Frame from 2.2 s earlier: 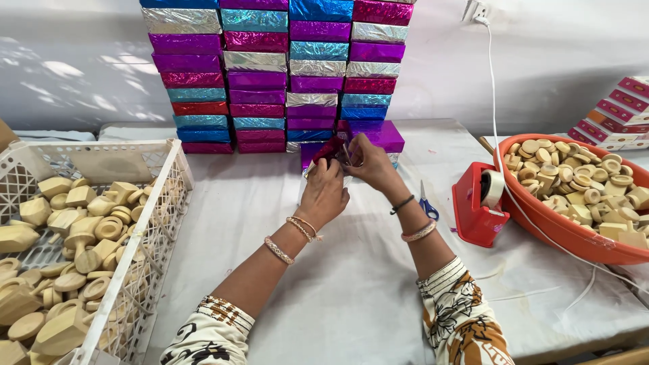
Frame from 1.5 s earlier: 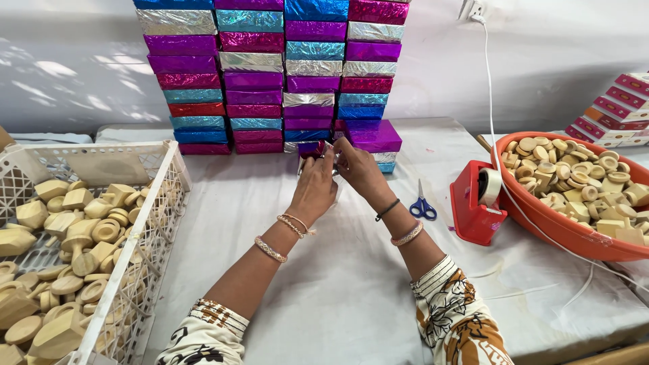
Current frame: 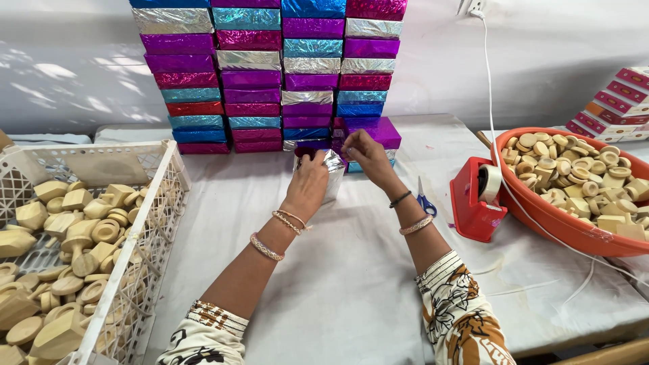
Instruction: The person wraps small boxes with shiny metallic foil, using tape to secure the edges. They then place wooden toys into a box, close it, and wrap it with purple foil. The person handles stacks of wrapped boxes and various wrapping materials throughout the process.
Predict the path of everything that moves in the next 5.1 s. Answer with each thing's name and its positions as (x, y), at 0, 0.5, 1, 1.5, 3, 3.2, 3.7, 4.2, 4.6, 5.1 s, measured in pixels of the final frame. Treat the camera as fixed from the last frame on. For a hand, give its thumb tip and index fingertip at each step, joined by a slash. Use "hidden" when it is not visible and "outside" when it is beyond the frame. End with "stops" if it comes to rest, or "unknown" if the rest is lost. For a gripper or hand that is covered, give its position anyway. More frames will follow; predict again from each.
left hand: (316, 179)/(320, 177) (319, 173)/(319, 173) (295, 144)/(287, 125) (305, 155)/(306, 126) (319, 156)/(305, 161) (316, 177)/(302, 175) (314, 173)/(311, 171) (315, 177)/(320, 160) (313, 175)/(323, 160) (312, 174)/(324, 165)
right hand: (348, 149)/(348, 143) (343, 170)/(332, 165) (339, 165)/(318, 158) (338, 167)/(318, 158) (336, 171)/(315, 164) (335, 172)/(313, 160) (334, 173)/(317, 160) (343, 162)/(339, 151) (343, 166)/(335, 164) (344, 163)/(328, 155)

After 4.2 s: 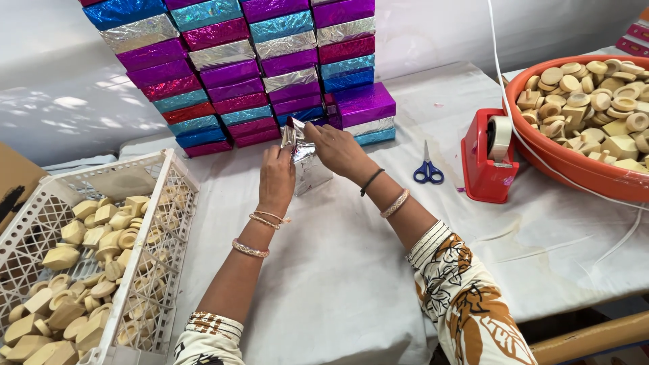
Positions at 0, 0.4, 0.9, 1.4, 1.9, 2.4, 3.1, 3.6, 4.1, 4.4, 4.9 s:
silver foil-wrapped box: (307, 162) (308, 163) (307, 164) (304, 163) (303, 157) (292, 150) (293, 146) stops
left hand: (291, 163)/(292, 145) (288, 162)/(294, 145) (287, 160)/(299, 149) (264, 157)/(275, 147) (303, 169)/(295, 147) (317, 170)/(292, 135) (316, 168)/(299, 151) stops
right hand: (317, 143)/(310, 132) (317, 147)/(309, 146) (315, 145)/(298, 139) (320, 147)/(301, 145) (316, 146)/(301, 145) (313, 141)/(302, 139) (282, 124)/(285, 117) (289, 115)/(278, 111) (289, 112)/(279, 111) (290, 113)/(284, 115) (293, 116)/(287, 115)

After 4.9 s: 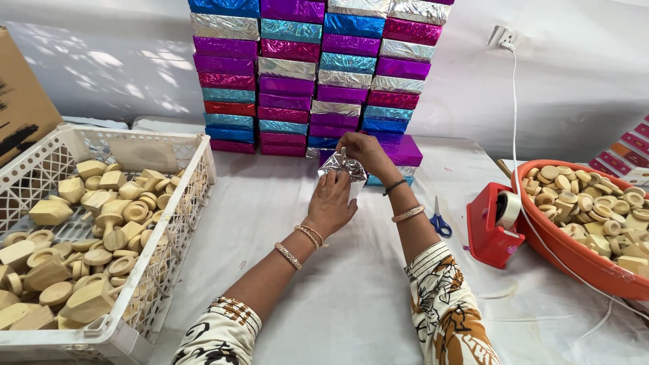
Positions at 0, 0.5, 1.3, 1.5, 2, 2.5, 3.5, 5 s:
silver foil-wrapped box: (342, 174) (341, 175) (342, 174) (342, 174) (336, 182) stops
left hand: (354, 201)/(344, 179) (353, 201)/(344, 178) (352, 201)/(343, 172) (352, 201)/(342, 175) (325, 169)/(324, 147) (322, 168)/(317, 137) (323, 160)/(321, 152) (329, 168)/(329, 167)
right hand: (345, 150)/(340, 147) (338, 151)/(340, 137) (365, 140)/(368, 136) (360, 162)/(364, 155) (346, 170)/(351, 154) (330, 164)/(339, 150) (336, 166)/(337, 151) (342, 167)/(343, 160)

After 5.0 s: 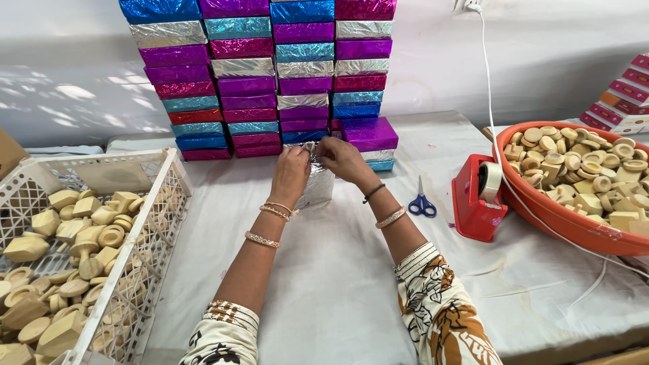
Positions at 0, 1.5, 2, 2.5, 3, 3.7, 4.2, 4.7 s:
left hand: (308, 162)/(307, 161) (280, 156)/(288, 157) (287, 167)/(296, 163) (292, 158)/(296, 152) (303, 164)/(292, 152) (306, 141)/(308, 144) (304, 132)/(313, 130) (313, 144)/(315, 140)
right hand: (321, 159)/(320, 152) (324, 165)/(309, 161) (324, 166)/(309, 162) (318, 168)/(310, 160) (318, 169)/(309, 162) stops

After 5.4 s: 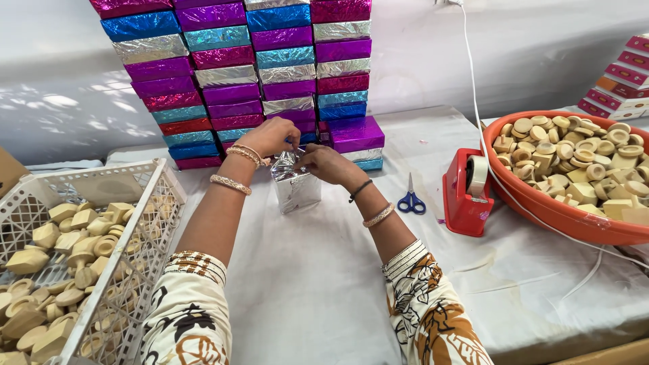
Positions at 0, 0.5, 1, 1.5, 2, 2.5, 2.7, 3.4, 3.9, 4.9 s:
left hand: (290, 152)/(293, 146) (292, 147)/(294, 144) (294, 134)/(290, 124) (287, 164)/(275, 151) (289, 162)/(279, 145) (292, 160)/(279, 142) (288, 155)/(280, 143) (287, 154)/(290, 154) (291, 157)/(286, 153) (293, 164)/(294, 162)
right hand: (306, 169)/(293, 169) (306, 169)/(294, 168) (307, 168)/(294, 167) (307, 169)/(293, 166) (305, 154)/(308, 145) (299, 159)/(302, 140) (302, 156)/(302, 142) (305, 152)/(301, 149) (297, 156)/(300, 149) (311, 165)/(305, 162)

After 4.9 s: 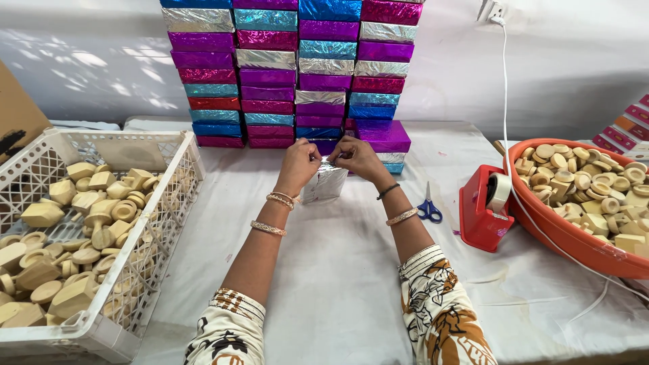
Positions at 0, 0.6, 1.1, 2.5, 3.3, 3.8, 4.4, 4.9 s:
piece of clear tape: hidden hidden hidden hidden (494, 211) (493, 218) (452, 228) (337, 151)
left hand: (317, 159)/(318, 158) (309, 165)/(316, 160) (307, 165)/(315, 164) (315, 172)/(321, 162) stops
right hand: (335, 163)/(330, 159) (333, 170)/(329, 160) (332, 167)/(328, 160) (497, 204)/(504, 214) (506, 212)/(507, 216) (494, 221)/(493, 224) (452, 230)/(458, 232) (340, 150)/(344, 149)

